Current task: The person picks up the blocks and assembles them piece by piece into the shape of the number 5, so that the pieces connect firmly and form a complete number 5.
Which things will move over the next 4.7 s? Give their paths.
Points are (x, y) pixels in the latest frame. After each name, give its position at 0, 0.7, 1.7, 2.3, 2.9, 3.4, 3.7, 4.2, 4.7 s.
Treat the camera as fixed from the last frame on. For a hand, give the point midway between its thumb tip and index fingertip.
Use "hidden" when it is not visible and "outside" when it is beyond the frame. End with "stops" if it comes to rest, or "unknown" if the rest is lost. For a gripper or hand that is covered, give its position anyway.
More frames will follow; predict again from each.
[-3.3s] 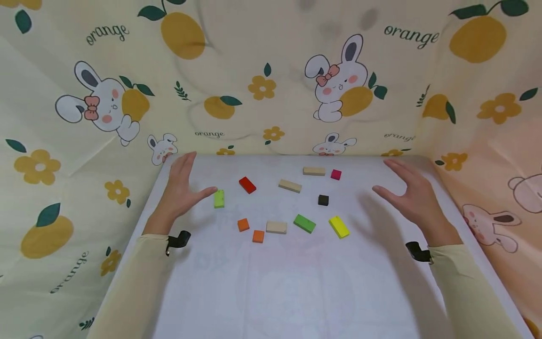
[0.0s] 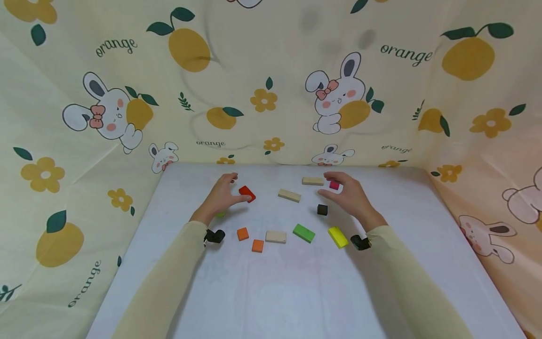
red rectangular block: (247, 193) (247, 193) (247, 193) (247, 192) (254, 191) (264, 186) (268, 186) stops
plain wooden block: (289, 195) (289, 195) (289, 195) (289, 195) (290, 190) (290, 185) (288, 185) stops
left hand: (249, 186) (253, 189) (253, 193) (253, 193) (260, 191) (271, 186) (274, 187) stops
right hand: (326, 183) (315, 185) (302, 196) (301, 196) (302, 191) (302, 185) (301, 184) (299, 184) (296, 185)

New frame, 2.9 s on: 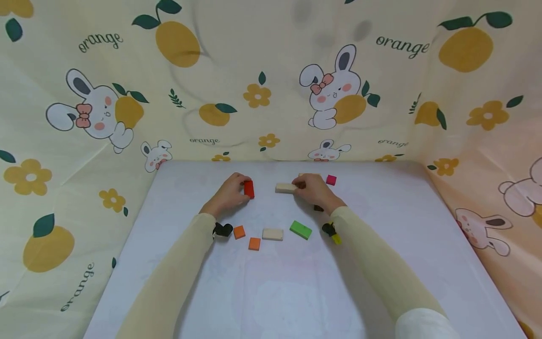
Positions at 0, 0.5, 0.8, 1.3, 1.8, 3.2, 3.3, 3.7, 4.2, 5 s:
red rectangular block: (249, 189) (259, 183) (263, 184) stops
left hand: (255, 188) (267, 183) (270, 185) (273, 185) (272, 186) (272, 184) (272, 184) (272, 184) (273, 184) (273, 180)

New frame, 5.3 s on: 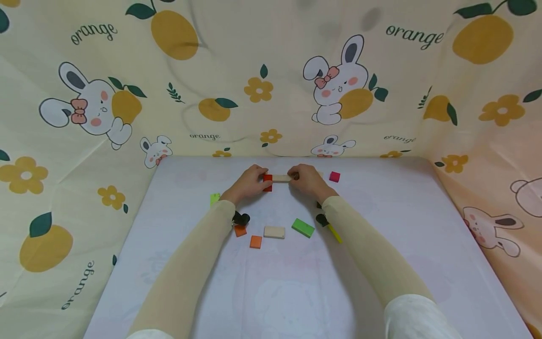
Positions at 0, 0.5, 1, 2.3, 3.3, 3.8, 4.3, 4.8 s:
magenta cube: (335, 176) (335, 176) (335, 176) (333, 175) (323, 170) (316, 170) (305, 173) (300, 176)
left hand: (275, 177) (279, 173) (286, 183) stops
right hand: (294, 178) (305, 165) (333, 164) (339, 175) (328, 170) (319, 169) (309, 173) (305, 177)

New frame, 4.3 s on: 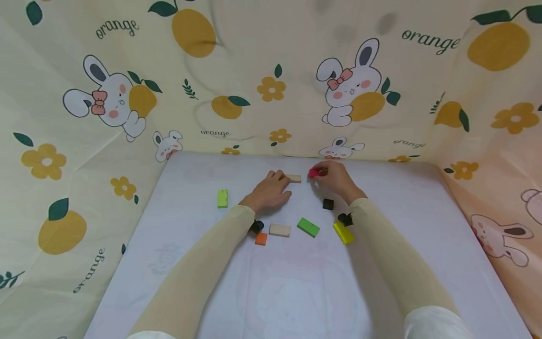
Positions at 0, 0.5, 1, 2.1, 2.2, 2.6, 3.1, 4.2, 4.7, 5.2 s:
magenta cube: (313, 173) (308, 176) (308, 178) (305, 182) (305, 182) (305, 181) (305, 180) (305, 180) (305, 180) hidden
left hand: (296, 186) (295, 186) (296, 186) (294, 188) (295, 188) (295, 188) (297, 184) (276, 163) (241, 171) (234, 188)
right hand: (317, 174) (312, 177) (312, 178) (309, 183) (309, 183) (309, 183) (310, 181) (309, 172) (299, 175) (292, 179)

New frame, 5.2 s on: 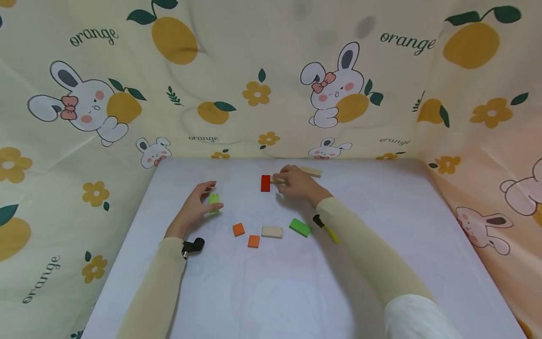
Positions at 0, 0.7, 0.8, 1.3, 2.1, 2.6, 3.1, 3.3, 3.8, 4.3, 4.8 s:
lime green block: (214, 202) (214, 203) (214, 203) (214, 202) (221, 200) (237, 196) (249, 197) (253, 197) (258, 196) (262, 197) (265, 197)
left hand: (224, 193) (223, 200) (223, 200) (223, 201) (231, 199) (247, 196) (259, 196) (262, 196) (268, 196) (272, 196) (275, 197)

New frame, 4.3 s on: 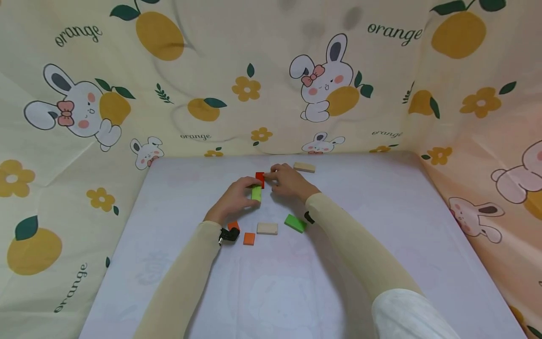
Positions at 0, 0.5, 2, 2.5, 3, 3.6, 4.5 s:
right hand: (274, 182) (274, 182) (273, 182) (273, 182) (274, 182) (273, 182) (294, 163)

